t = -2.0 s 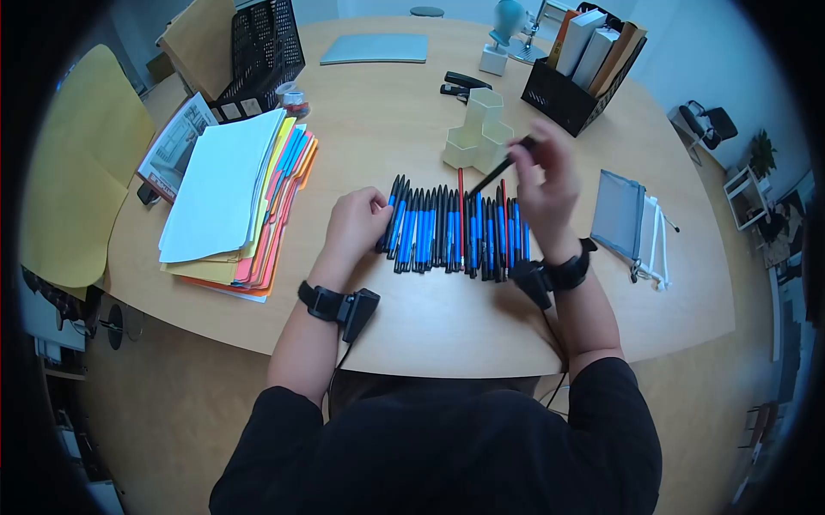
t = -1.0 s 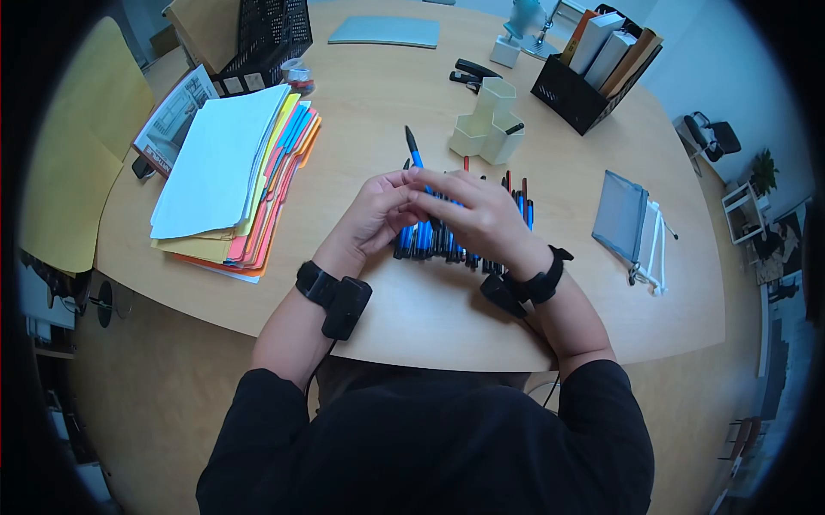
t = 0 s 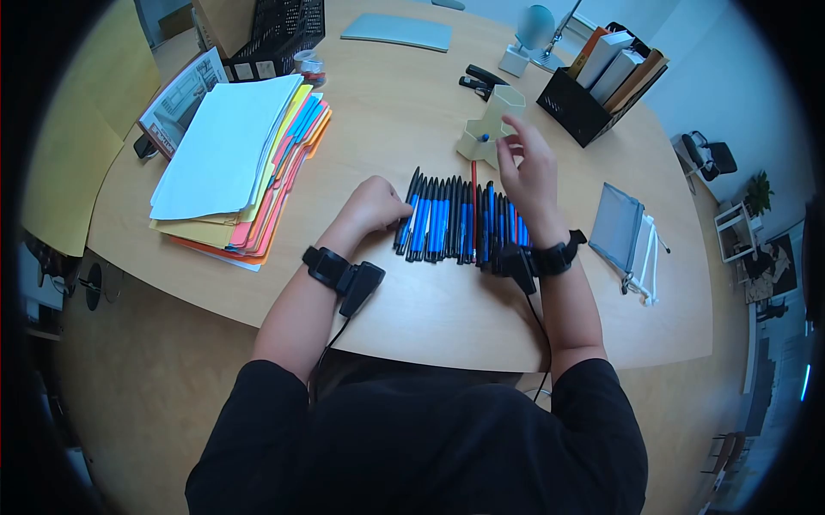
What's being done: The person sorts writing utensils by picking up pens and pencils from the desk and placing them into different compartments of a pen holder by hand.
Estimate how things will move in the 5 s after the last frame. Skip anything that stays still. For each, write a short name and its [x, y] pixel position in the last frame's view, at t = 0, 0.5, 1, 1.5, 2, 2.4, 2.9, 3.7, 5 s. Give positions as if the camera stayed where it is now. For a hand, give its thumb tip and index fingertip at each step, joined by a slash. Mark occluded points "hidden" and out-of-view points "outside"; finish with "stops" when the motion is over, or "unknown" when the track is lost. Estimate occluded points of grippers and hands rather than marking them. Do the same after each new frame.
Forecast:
black pen: [406, 207] [457, 183] [547, 136] [529, 134] stops
blue pen with black grip: [411, 214] [411, 214] [412, 213] [404, 195] [503, 136] [519, 116] [498, 133] stops
blue pen with black grip: hidden hidden [428, 225] [428, 225] [428, 225] [417, 224] [430, 167] [581, 118] [514, 125]
blue pen with black grip: hidden hidden hidden [427, 223] [427, 223] [427, 223] [427, 223] [429, 221] [601, 120]
left hand: [407, 209]/[395, 214] [428, 182]/[432, 191] [415, 218]/[399, 218] [403, 199]/[399, 208] [482, 133]/[488, 148] [425, 209]/[410, 204] [426, 165]/[417, 167] [430, 229]/[425, 222] [434, 194]/[416, 186]
right hand: [503, 143]/[502, 119] [462, 204]/[456, 188] [556, 132]/[554, 124] [558, 139]/[556, 129] [496, 192]/[496, 171] [512, 116]/[513, 108] [531, 137]/[530, 116] [586, 122]/[594, 109] [596, 120]/[602, 103]

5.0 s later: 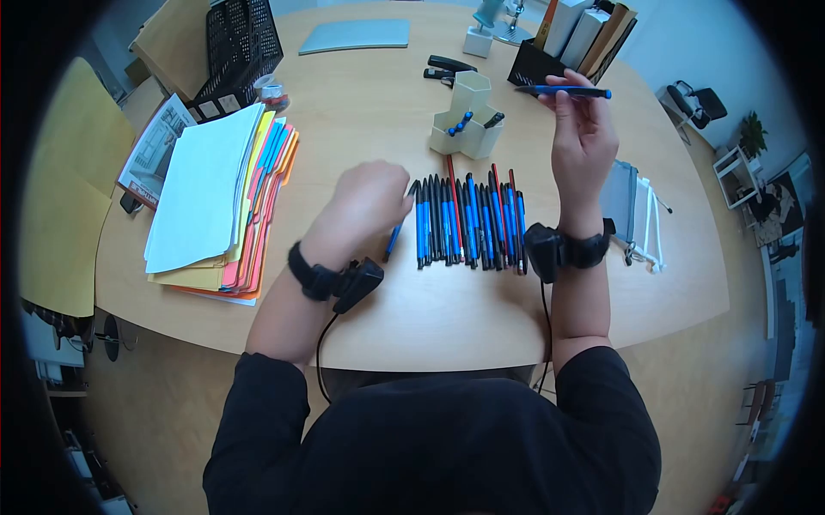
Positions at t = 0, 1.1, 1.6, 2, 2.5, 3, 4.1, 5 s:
blue pen with black grip: [565, 91] hidden hidden hidden [504, 116] hidden hidden hidden
blue pen with black grip: [401, 223] [488, 141] [466, 123] stops
blue pen with black grip: [420, 227] [420, 227] [406, 232] [440, 162] [564, 82] [455, 113] hidden hidden
blue pen with black grip: [427, 223] [427, 223] [427, 223] [427, 223] [427, 223] [411, 221] [541, 98] hidden
black pen: hidden hidden [434, 220] [434, 220] [434, 220] [434, 220] [433, 218] [476, 142]
left hand: [406, 201]/[388, 195] [457, 181]/[443, 179] [415, 214]/[401, 215] [435, 181]/[426, 177] [439, 189]/[429, 185] [413, 223]/[399, 221] [433, 209]/[421, 212] [464, 172]/[451, 166]
right hand: [559, 92]/[563, 71] [513, 121]/[498, 97] [478, 113]/[477, 96] [493, 121]/[487, 92] [590, 91]/[582, 68] [478, 113]/[476, 93] [550, 96]/[554, 86] [480, 142]/[467, 116]

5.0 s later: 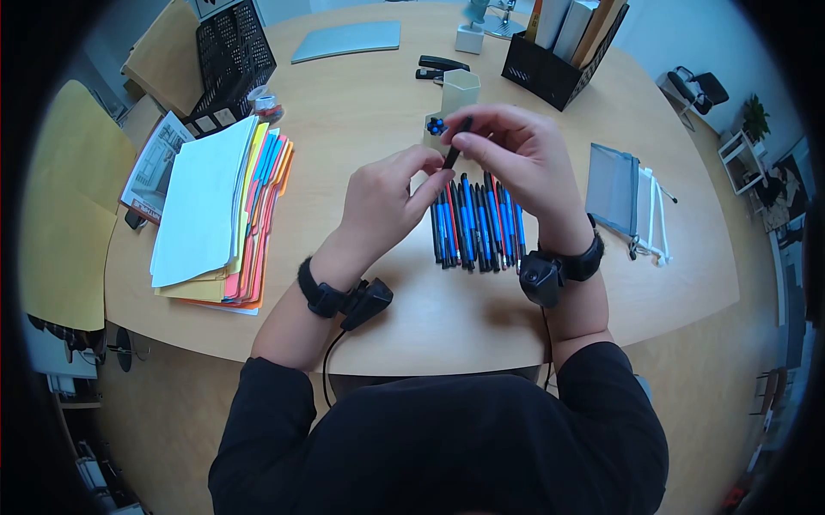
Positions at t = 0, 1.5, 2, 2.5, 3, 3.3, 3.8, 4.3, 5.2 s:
black pen: [456, 144] [482, 119] hidden hidden hidden hidden hidden hidden hidden
black pen: [436, 229] [500, 122] [493, 108] hidden hidden hidden hidden hidden hidden
blue pen with black grip: [442, 232] [442, 232] [425, 223] [474, 150] [494, 141] [512, 88] hidden hidden hidden
blue pen with black grip: hidden [456, 232] [456, 232] [456, 232] [456, 232] [450, 225] [431, 206] [515, 105] [460, 139]
red pencil: [451, 221] [451, 221] [451, 221] [451, 221] [451, 221] [451, 221] [451, 221] [451, 221] [452, 198]
left hand: [449, 176]/[435, 170] [452, 196]/[440, 195] [419, 234]/[409, 232] [461, 178]/[451, 181] [486, 177]/[469, 166] [447, 210]/[429, 210] [427, 213]/[413, 214] [469, 178]/[461, 179] [430, 221]/[427, 214]
right hand: [460, 145]/[446, 118] [547, 82]/[550, 54] [508, 95]/[508, 75] [539, 112]/[520, 69] [537, 99]/[540, 59] [525, 84]/[529, 75] [533, 84]/[532, 68] [527, 85]/[519, 68] [549, 88]/[546, 75]

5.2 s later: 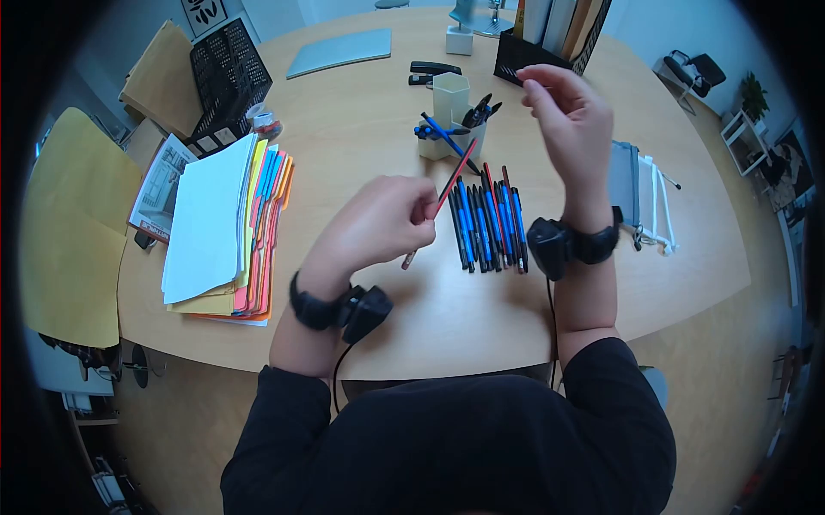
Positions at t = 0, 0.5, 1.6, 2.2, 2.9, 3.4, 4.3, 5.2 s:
blue pen with black grip: [450, 143] [450, 143] [435, 125] [463, 107] hidden hidden hidden hidden
red pencil: [441, 202] [526, 63] hidden [454, 81] stops
blue pen with black grip: [458, 229] [458, 229] [457, 226] [448, 234] [445, 254] [445, 217] [521, 130] [448, 148]
black pen: [465, 232] [465, 232] [465, 232] [448, 227] [502, 140] [486, 91] hidden hidden
blue pen with black grip: [468, 216] [468, 216] [468, 216] [468, 216] [468, 216] [468, 216] [468, 216] [446, 216]
left hand: [423, 226]/[419, 219] [439, 182]/[431, 182] [461, 229]/[437, 239] [454, 236]/[436, 236] [478, 181]/[464, 191] [445, 241]/[426, 245] [485, 178]/[483, 169] [438, 235]/[430, 236]
right hand: [529, 83]/[526, 71] [546, 47]/[532, 43] [422, 89]/[415, 88] [466, 83]/[460, 78] [517, 129]/[509, 99] [497, 83]/[499, 62] [532, 109]/[519, 82] [498, 103]/[492, 85]

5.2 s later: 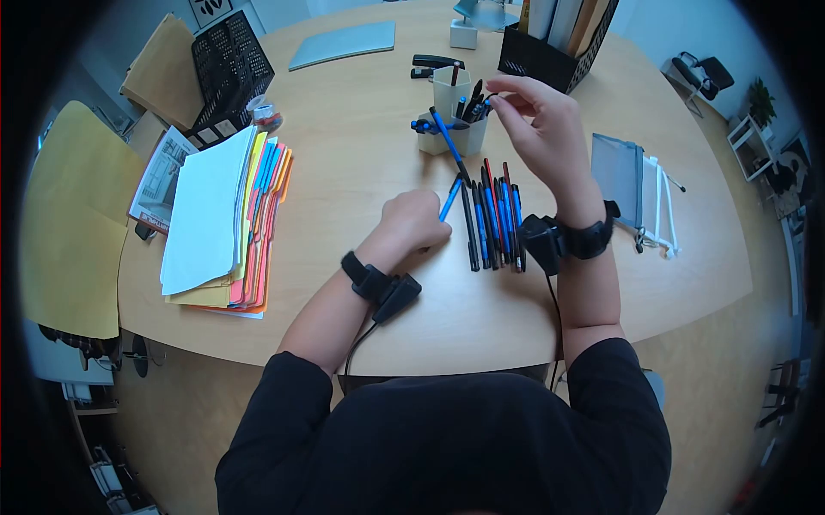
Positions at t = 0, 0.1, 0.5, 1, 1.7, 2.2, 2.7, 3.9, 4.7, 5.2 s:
blue pen with black grip: [449, 144] [449, 144] [449, 144] [449, 144] [448, 137] [502, 44] [485, 95] hidden hidden hidden
blue pen with black grip: [443, 212] [438, 219] [480, 137] [471, 73] [456, 94] stops
black pen: [469, 229] [469, 229] [469, 229] [469, 228] [463, 229] [459, 230] [468, 171] hidden hidden hidden
blue pen with black grip: [480, 225] [480, 225] [480, 225] [480, 225] [480, 225] [480, 225] [480, 225] [465, 187] [514, 48] [478, 95]
black pen: [489, 229] [489, 229] [489, 229] [489, 229] [489, 229] [489, 229] [489, 229] [489, 229] [485, 230] [473, 237]
left hand: [435, 231]/[426, 232] [426, 231]/[418, 229] [473, 191]/[465, 183] [471, 236]/[450, 240] [476, 244]/[452, 242] [470, 241]/[450, 240] [466, 207]/[452, 214] [445, 209]/[431, 212] [476, 224]/[484, 225] [474, 245]/[471, 236]
right hand: [497, 98]/[491, 80] [505, 107]/[502, 92] [490, 121]/[480, 81] [478, 61]/[473, 41] [447, 153]/[451, 142] [496, 41]/[505, 42] [522, 90]/[521, 78] [511, 77]/[506, 63] [510, 48]/[537, 8] [482, 83]/[481, 63]

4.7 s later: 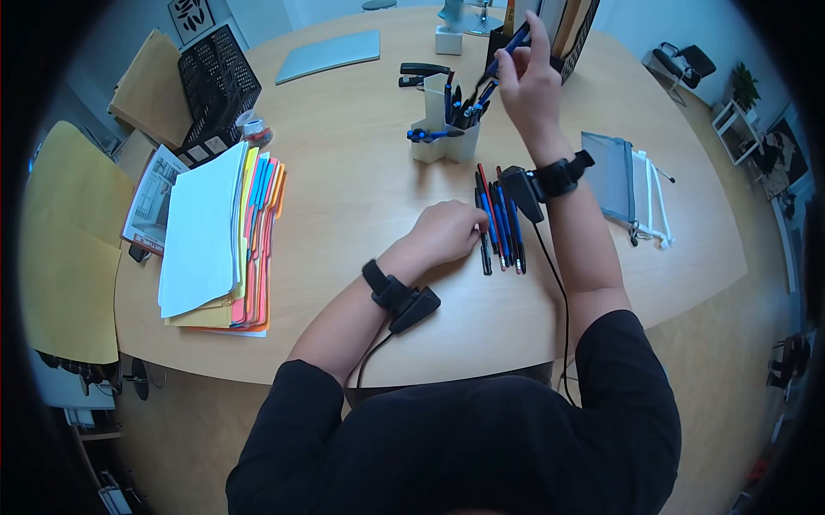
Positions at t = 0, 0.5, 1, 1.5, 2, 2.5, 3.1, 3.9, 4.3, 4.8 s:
blue pen with black grip: [505, 54] [470, 101] hidden hidden hidden hidden hidden hidden hidden hidden
black pen: [483, 234] [471, 242] [502, 175] [506, 63] [476, 98] hidden hidden hidden hidden hidden
blue pen with black grip: [489, 215] [489, 215] [489, 215] [485, 211] [469, 235] [523, 139] [482, 92] hidden hidden hidden
red pencil: [491, 216] [491, 216] [491, 216] [491, 216] [491, 216] [494, 215] [498, 215] [510, 184] [519, 153] [523, 45]
blue pen with black grip: hidden hidden hidden [509, 219] [509, 219] [509, 219] [509, 219] [509, 219] [509, 219] [493, 217]
left hand: [475, 229]/[482, 230] [474, 250]/[471, 241] [497, 188]/[496, 183] [488, 226]/[494, 228] [474, 237]/[476, 232] [516, 150]/[515, 135] [490, 235]/[503, 230] [498, 188]/[498, 184] [508, 168]/[506, 159] [486, 219]/[491, 212]
right hand: [501, 54]/[527, 14] [474, 90]/[472, 70] [508, 136]/[489, 104] [536, 29]/[536, 23] [477, 77]/[475, 66] [521, 132]/[513, 114] [487, 84]/[491, 79] [589, 90]/[582, 83] [530, 169]/[524, 138] [563, 60]/[562, 45]

